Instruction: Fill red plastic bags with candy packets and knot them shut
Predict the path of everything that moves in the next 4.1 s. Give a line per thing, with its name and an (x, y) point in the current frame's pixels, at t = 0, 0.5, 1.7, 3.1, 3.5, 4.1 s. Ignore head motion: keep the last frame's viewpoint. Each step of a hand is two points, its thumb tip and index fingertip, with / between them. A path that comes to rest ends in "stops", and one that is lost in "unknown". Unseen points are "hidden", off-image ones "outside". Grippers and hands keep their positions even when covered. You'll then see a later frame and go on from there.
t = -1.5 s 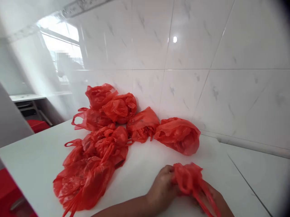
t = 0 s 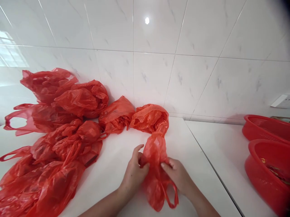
red plastic bag: (156, 169) (167, 171) (162, 161) (159, 170) (159, 169) hidden
left hand: (147, 163)/(143, 146) (148, 170)/(158, 160) (129, 146)/(120, 133) (139, 172)/(152, 159) (151, 169)/(159, 167) unknown
right hand: (163, 161)/(160, 164) (177, 154)/(173, 155) (169, 172)/(167, 163) (176, 154)/(171, 151) (168, 163)/(168, 154) (228, 161)/(225, 153)

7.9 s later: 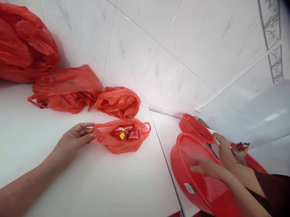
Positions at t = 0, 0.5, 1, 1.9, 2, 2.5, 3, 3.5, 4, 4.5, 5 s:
red plastic bag: (121, 136) (122, 136) (123, 137) (119, 137) (116, 137) (118, 139) (117, 141) (116, 138) (115, 138) (115, 136) (117, 136)
handful of candy packets: (126, 133) (126, 133) (126, 133) (126, 133) (126, 133) (126, 133) (126, 133) (118, 136) stops

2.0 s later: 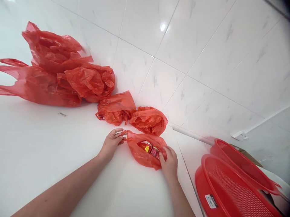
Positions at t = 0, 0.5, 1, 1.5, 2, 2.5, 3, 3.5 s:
handful of candy packets: (151, 150) (151, 150) (151, 150) (148, 150) stops
left hand: (125, 135)/(124, 130) (141, 159)/(144, 157) (137, 156)/(140, 159) (142, 147)/(147, 140) (139, 151)/(144, 140) (139, 143)/(142, 138) (141, 146)/(146, 137) (142, 141)/(142, 139)
right hand: (161, 153)/(162, 148) (165, 152)/(163, 158) (169, 152)/(173, 146) (153, 156)/(153, 147) (156, 155)/(156, 147) (153, 158)/(156, 149) (150, 158)/(155, 145) (151, 156)/(155, 146)

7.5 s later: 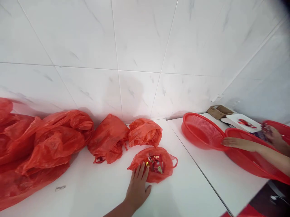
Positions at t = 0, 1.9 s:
red plastic colander basket: (256, 156) (218, 148)
left hand: (147, 185)/(148, 167) (128, 178)/(122, 161)
right hand: (218, 170)/(220, 168) (175, 161)/(174, 163)

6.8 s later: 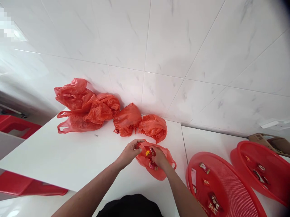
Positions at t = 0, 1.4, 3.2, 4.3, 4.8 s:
red plastic bag: (153, 160) (154, 159) (151, 158) (155, 153) (153, 156)
handful of candy packets: hidden (149, 159) hidden (149, 152) hidden
left hand: (142, 149)/(145, 141) (143, 151)/(146, 143) (139, 154)/(142, 142) (143, 142)/(149, 132) (149, 143)/(155, 143)

